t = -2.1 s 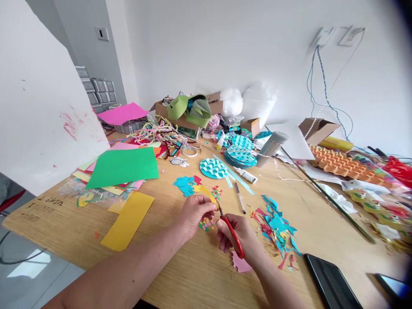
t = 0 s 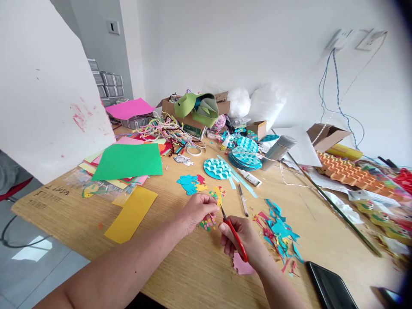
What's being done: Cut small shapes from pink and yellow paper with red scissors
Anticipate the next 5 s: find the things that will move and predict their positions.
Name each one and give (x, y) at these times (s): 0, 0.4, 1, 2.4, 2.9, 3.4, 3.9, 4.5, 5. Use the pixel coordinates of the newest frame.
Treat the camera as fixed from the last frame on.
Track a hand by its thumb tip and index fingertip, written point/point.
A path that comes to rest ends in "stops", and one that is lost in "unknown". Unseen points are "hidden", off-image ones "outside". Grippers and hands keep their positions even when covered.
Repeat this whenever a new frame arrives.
yellow paper strip: (220, 197) (221, 198) (224, 199) (233, 206) (237, 209) (240, 215) stops

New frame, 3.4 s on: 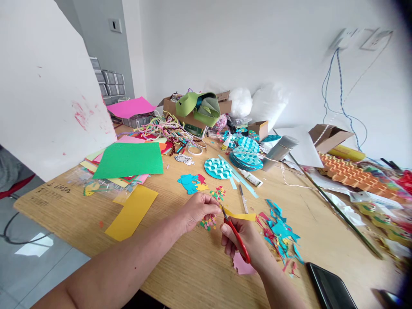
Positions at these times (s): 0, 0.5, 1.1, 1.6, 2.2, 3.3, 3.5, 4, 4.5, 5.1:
yellow paper strip: (240, 215) (241, 215) (241, 215) (240, 216) (241, 218) hidden hidden hidden hidden (220, 217)

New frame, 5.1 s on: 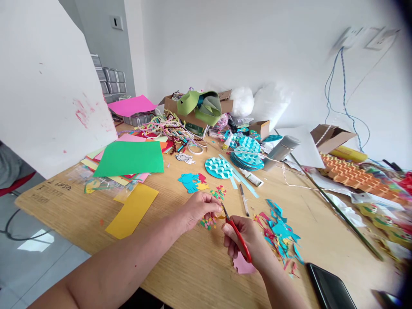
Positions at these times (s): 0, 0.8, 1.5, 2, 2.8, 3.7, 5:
red-handled scissors: (234, 228) (234, 227) (234, 228) (237, 225) (234, 225) (240, 222) (254, 216)
yellow paper strip: (220, 217) (220, 217) (220, 217) (220, 217) (220, 217) (220, 217) (230, 227)
left hand: (223, 210)/(220, 209) (223, 211)/(221, 210) (223, 211)/(221, 209) (224, 208)/(221, 208) (224, 210)/(221, 210) (211, 212)/(209, 213) (212, 246)/(211, 252)
right hand: (218, 227)/(228, 235) (219, 226)/(225, 237) (218, 227)/(228, 237) (220, 222)/(228, 234) (218, 224)/(225, 236) (225, 217)/(232, 231) (240, 205)/(239, 219)

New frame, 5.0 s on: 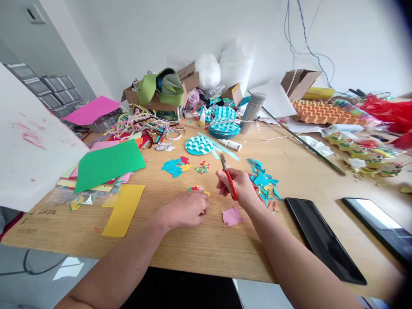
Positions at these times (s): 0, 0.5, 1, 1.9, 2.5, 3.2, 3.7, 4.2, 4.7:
red-handled scissors: (229, 178) (237, 174) (240, 172) (238, 173) (245, 169) (245, 145) (256, 142) (316, 127) (238, 154)
yellow paper strip: (207, 194) (214, 175) (223, 176) (210, 163) (223, 141) (217, 123) (211, 117) (199, 112) (199, 115)
left hand: (203, 215)/(203, 220) (205, 171)/(200, 171) (218, 174)/(212, 177) (209, 179)/(205, 179) (223, 158)/(218, 157) (226, 135)/(221, 141) (229, 137)/(227, 140) (214, 122)/(209, 130) (213, 125)/(210, 135)
right hand: (214, 173)/(219, 185) (221, 169)/(221, 173) (222, 172)/(225, 173) (233, 167)/(235, 170) (232, 160)/(236, 164) (226, 149)/(232, 147) (231, 142)/(242, 145) (275, 131)/(275, 141) (219, 155)/(233, 165)

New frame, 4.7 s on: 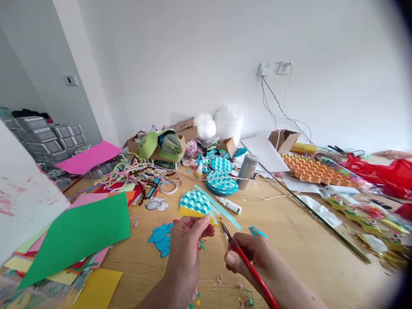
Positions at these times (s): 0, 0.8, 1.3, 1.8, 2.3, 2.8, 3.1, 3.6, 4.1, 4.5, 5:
red-handled scissors: (241, 255) (238, 255) (234, 251) (237, 253) (234, 249) (229, 244) (227, 242) (227, 240) (228, 242) (224, 242) (227, 244)
left hand: (211, 214)/(207, 222) (211, 215)/(208, 221) (214, 218)/(211, 224) (219, 220)/(216, 228) (216, 218)/(214, 225) (213, 217)/(211, 223) (213, 217)/(209, 223) (212, 217)/(209, 222) (213, 219)/(209, 224) stops
right hand: (219, 259)/(236, 268) (215, 248)/(229, 268) (214, 243)/(222, 265) (217, 247)/(227, 266) (213, 245)/(224, 260) (209, 237)/(224, 252) (208, 237)/(219, 250) stops

